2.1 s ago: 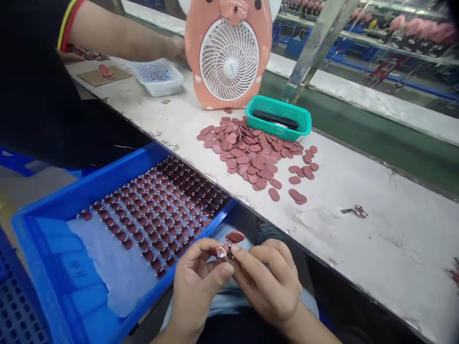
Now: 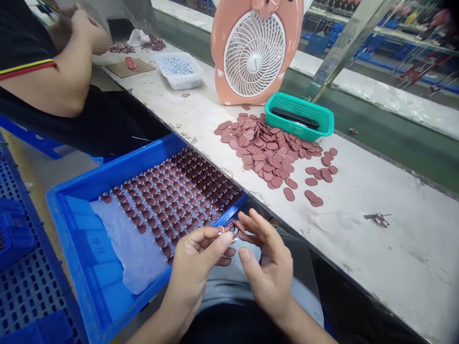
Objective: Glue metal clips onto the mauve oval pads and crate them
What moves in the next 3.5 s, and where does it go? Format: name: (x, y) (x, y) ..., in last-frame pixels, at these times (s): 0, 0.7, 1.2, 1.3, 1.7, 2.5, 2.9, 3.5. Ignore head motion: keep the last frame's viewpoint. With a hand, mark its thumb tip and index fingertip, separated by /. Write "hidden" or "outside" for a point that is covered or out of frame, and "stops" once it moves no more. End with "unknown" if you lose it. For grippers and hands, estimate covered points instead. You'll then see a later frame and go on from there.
mauve oval pad with metal clip: (229, 232) (141, 242) (142, 240) (144, 239) hidden hidden hidden (167, 236)
mauve oval pad: (289, 194) (289, 194) (289, 194) (289, 194) (289, 194) (286, 211) (292, 219) (277, 257)
small metal clip: hidden hidden hidden hidden (454, 136) (431, 163) (397, 206) (397, 206)
left hand: (232, 234)/(225, 239) (141, 239)/(143, 240) (146, 238)/(140, 237) (144, 236)/(140, 237) unknown
right hand: (242, 247)/(253, 213) (274, 249)/(273, 236) (277, 250)/(273, 239) (280, 251)/(277, 241) (364, 254)/(423, 251) (416, 154)/(424, 155) (454, 191)/(438, 185) (326, 247)/(336, 243)

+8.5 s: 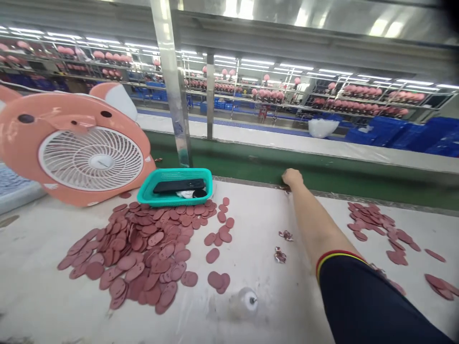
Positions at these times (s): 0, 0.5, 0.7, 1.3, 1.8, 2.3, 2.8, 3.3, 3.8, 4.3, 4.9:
small metal clip: (285, 186) (305, 292) hidden hidden hidden hidden hidden hidden hidden hidden hidden
right hand: (277, 173)/(282, 172) (311, 275)/(308, 256) unknown

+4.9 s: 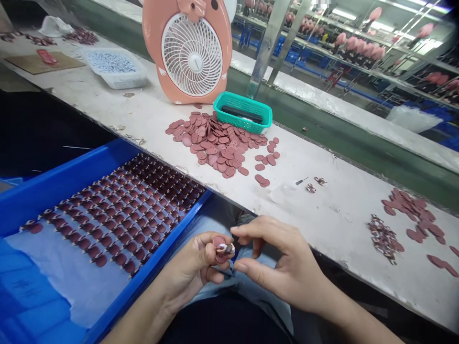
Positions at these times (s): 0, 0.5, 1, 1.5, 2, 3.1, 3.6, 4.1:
mauve oval pad: (220, 248) (208, 231) (173, 220) (99, 251) (92, 275) hidden hidden (121, 253)
mauve oval pad: hidden hidden hidden hidden hidden (233, 184) (242, 189) (261, 196)
small metal clip: (225, 249) (216, 239) (171, 231) (88, 257) (87, 276) hidden hidden hidden
left hand: (217, 248)/(228, 243) (188, 232)/(217, 226) (176, 230)/(174, 235) (97, 257)/(87, 263) (100, 273)/(101, 275) (232, 198)/(238, 183) (241, 193)/(243, 187) (255, 192)/(263, 191)
right hand: (235, 266)/(230, 232) (220, 244)/(216, 236) (181, 235)/(174, 230) (202, 255)/(194, 256) (226, 247)/(219, 245) (278, 194)/(281, 189) (278, 196)/(277, 190) (270, 197)/(272, 196)

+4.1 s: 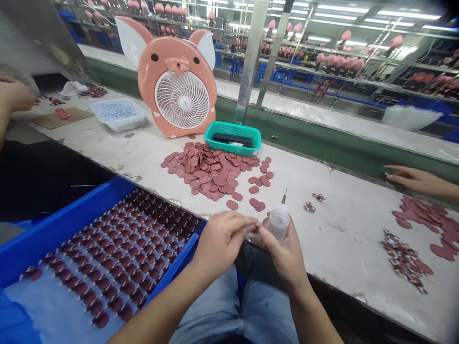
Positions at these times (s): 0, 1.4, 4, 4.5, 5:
mauve oval pad: (255, 227) (205, 288) hidden hidden (239, 284)
clear plastic glue bottle: (278, 224) (272, 318) (266, 217) stops
small metal clip: (319, 198) (319, 198) (319, 198) (321, 189) (280, 261)
left hand: (249, 224)/(256, 221) (205, 298)/(211, 271) unknown
right hand: (264, 228)/(268, 224) outside/(270, 290) (256, 234)/(260, 206) (318, 187)/(320, 185) (287, 267)/(278, 255)

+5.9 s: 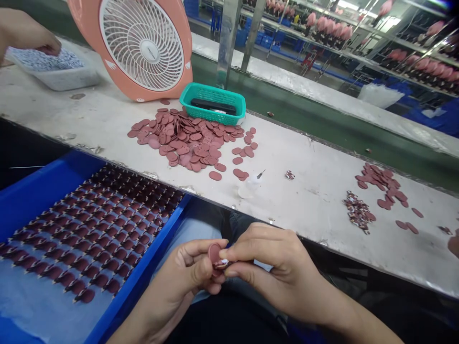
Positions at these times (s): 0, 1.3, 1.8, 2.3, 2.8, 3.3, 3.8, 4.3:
mauve oval pad: (214, 256) hidden hidden (171, 208) (164, 256) (160, 242) (120, 252) (89, 315)
small metal clip: (222, 263) (217, 239) (191, 214) (172, 197) (148, 270) (123, 272) (90, 266) (72, 318)
small metal clip: hidden (311, 100) (303, 138) (300, 151) (290, 184) stops
right hand: (226, 272)/(214, 264) (214, 252)/(208, 249) (304, 107)/(308, 106) (301, 148)/(302, 151) (175, 282)/(170, 259) (169, 261)/(150, 260) (153, 287)/(138, 289) (187, 266)/(173, 272)

